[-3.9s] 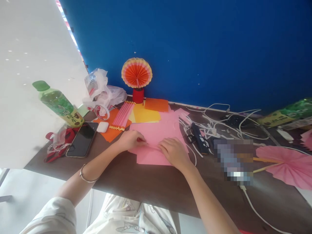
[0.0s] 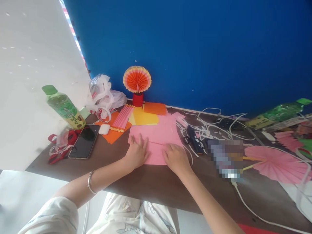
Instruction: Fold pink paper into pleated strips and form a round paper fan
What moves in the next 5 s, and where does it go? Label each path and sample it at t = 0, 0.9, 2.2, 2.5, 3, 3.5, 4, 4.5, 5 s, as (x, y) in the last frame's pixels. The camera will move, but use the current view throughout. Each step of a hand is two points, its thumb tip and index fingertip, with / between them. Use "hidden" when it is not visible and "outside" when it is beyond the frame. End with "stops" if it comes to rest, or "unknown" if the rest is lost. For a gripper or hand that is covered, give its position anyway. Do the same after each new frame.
pleated pink paper strip with yellow-orange ends: (156, 142) (154, 141) (154, 137) (154, 140) (156, 137) stops
left hand: (150, 152)/(148, 138) (152, 155)/(150, 137) (140, 135)/(145, 134) (146, 139)/(151, 137) (141, 132)/(146, 127) (143, 131)/(135, 117) (139, 127)/(138, 121) (137, 125)/(140, 126) (143, 133)/(143, 131)
right hand: (165, 149)/(166, 148) (159, 152)/(161, 140) (165, 138)/(164, 138) (163, 144)/(156, 138) (168, 143)/(162, 138) (169, 141)/(164, 139) (168, 141)/(164, 139) (168, 141)/(164, 139) (170, 140)/(166, 139)

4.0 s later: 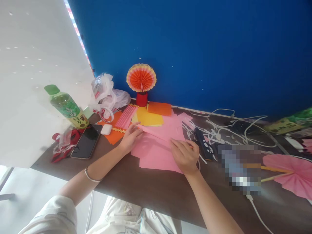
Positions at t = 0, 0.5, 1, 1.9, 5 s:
left hand: (142, 129)/(141, 122) (139, 127)/(142, 127) (145, 135)/(146, 133) (144, 135)/(143, 135) unknown

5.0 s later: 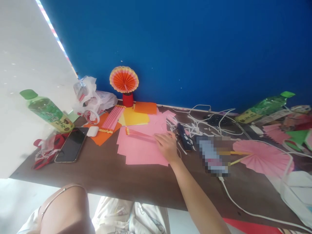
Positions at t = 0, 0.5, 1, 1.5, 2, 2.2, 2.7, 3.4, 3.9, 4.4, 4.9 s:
pleated pink paper strip with yellow-orange ends: (147, 136) (147, 137) (147, 132) (143, 133) (145, 134) (144, 133) (136, 141) (131, 154) stops
right hand: (157, 138)/(153, 138) (157, 138)/(153, 138) (157, 137)/(154, 136) (151, 140)/(145, 135) (154, 141)/(147, 136) (155, 140)/(148, 136) (149, 150)/(144, 146) (151, 138)/(150, 135) (154, 141)/(148, 140) (154, 143)/(148, 141) (151, 145)/(146, 143)

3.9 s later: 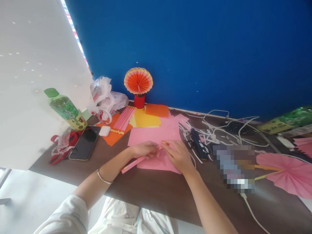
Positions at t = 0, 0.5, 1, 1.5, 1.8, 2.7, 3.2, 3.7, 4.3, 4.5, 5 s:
pleated pink paper strip with yellow-orange ends: (143, 157) (142, 158) (141, 158) (142, 158) (144, 155) (149, 148) (151, 148) (152, 152) (149, 149) stops
left hand: (163, 147)/(158, 155) (160, 150)/(157, 155) (162, 150)/(157, 156) (161, 146)/(154, 155) (163, 142)/(156, 151) (163, 129)/(162, 140) (165, 131)/(165, 138) (162, 134)/(165, 138) (163, 130)/(165, 138) (163, 131)/(165, 138) (165, 132)/(167, 139)
right hand: (167, 147)/(161, 144) (167, 148)/(161, 145) (163, 150)/(158, 148) (165, 150)/(157, 147) (166, 145)/(159, 142) (165, 126)/(165, 128) (166, 128)/(165, 129) (164, 129)/(164, 130) unknown

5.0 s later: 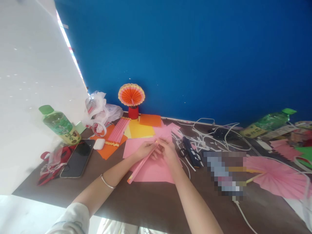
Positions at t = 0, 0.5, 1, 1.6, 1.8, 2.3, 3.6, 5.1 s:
pleated pink paper strip with yellow-orange ends: (143, 161) (146, 161) (146, 161) (146, 160) (147, 160) (149, 158) (148, 163) (148, 161)
left hand: (158, 142)/(160, 149) (158, 144)/(162, 149) (158, 145)/(163, 150) (158, 146)/(162, 148) (158, 146)/(163, 148) (159, 151)/(162, 151) (155, 148)/(152, 153) (158, 145)/(157, 151)

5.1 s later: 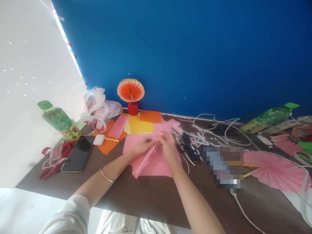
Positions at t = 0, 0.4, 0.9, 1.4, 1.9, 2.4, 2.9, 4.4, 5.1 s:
pleated pink paper strip with yellow-orange ends: (147, 155) (149, 155) (151, 152) (158, 146) (165, 143) (133, 125) (128, 125) stops
left hand: (158, 140)/(156, 146) (157, 143)/(157, 144) (159, 147)/(159, 143) (160, 150)/(160, 150) (161, 153)/(161, 152) (131, 135)/(130, 138) (126, 133)/(123, 134) (127, 138)/(128, 131) (127, 135)/(122, 127)
right hand: (158, 135)/(161, 132) (156, 137)/(157, 133) (160, 134)/(162, 130) (167, 131)/(172, 129) (176, 130)/(181, 130) (169, 132)/(175, 129) (163, 134)/(166, 131) (159, 137)/(159, 133) (158, 137)/(159, 134)

